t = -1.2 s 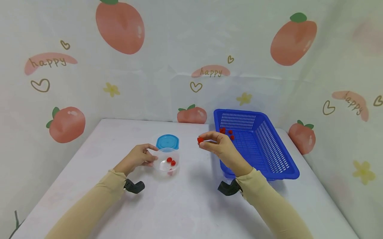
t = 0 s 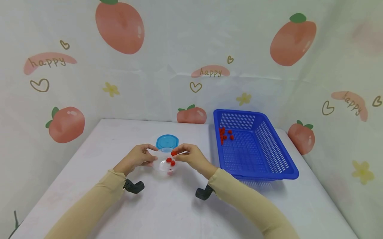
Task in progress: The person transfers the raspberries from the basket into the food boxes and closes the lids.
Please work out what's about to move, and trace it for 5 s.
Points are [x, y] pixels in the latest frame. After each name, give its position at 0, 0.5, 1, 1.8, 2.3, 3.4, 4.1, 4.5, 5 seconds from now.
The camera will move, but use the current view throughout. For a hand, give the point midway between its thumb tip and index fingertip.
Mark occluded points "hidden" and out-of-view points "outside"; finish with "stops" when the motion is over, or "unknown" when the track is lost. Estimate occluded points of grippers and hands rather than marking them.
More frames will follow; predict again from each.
red raspberry: [174, 153] [175, 154] [176, 155] [165, 169] stops
right hand: [170, 155] [171, 157] [171, 156] [172, 156] [173, 156] [200, 138] [235, 114] [238, 119] [233, 131]

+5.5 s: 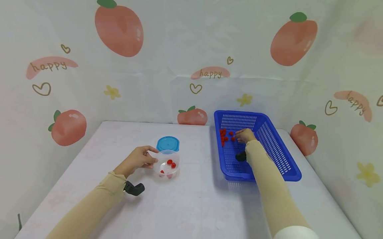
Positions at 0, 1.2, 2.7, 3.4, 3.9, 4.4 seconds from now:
red raspberry: [233, 139] [236, 134] [199, 130] [174, 155] [169, 159] [169, 160]
right hand: [234, 136] [235, 134] [198, 131] [172, 157] [166, 161] [165, 163]

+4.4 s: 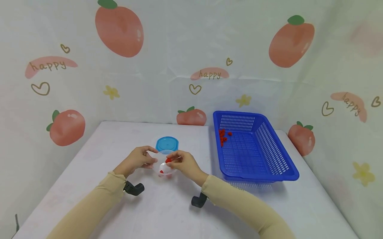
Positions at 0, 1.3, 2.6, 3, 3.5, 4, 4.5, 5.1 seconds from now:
right hand: [164, 163] [165, 163] [217, 113] [230, 111] [227, 128] [222, 140] [221, 144] [220, 146]

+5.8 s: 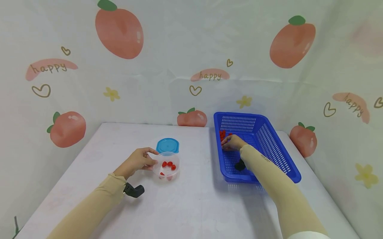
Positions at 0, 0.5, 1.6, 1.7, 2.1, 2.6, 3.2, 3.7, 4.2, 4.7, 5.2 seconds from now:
red raspberry: [223, 142] [225, 134] [220, 126] [217, 128] [200, 138] [183, 150] [174, 161] [175, 162] [174, 161] [165, 170] [165, 170]
right hand: [221, 147] [225, 136] [217, 127] [214, 129] [197, 138] [180, 151] [170, 163] [170, 163] [170, 164] [171, 163] [173, 161]

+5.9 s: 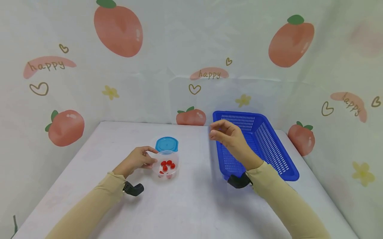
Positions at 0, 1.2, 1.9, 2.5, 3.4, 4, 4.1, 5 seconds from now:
red raspberry: [224, 139] [224, 139] [224, 139] [225, 139] [231, 124] [229, 113] [226, 115] [186, 148]
right hand: [210, 131] [231, 125] [223, 138] [224, 140] [229, 124] [228, 112] [225, 115] [184, 149]

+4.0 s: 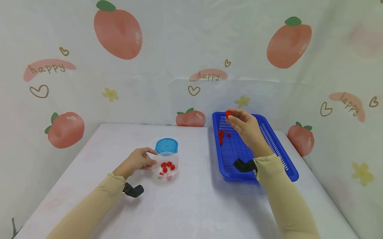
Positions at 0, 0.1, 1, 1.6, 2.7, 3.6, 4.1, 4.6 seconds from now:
red raspberry: [228, 114] [225, 116] [186, 149] [177, 159] [176, 160] [173, 170] stops
right hand: [227, 113] [224, 116] [183, 150] [174, 161] [173, 163] [174, 163] [177, 158] [211, 120]

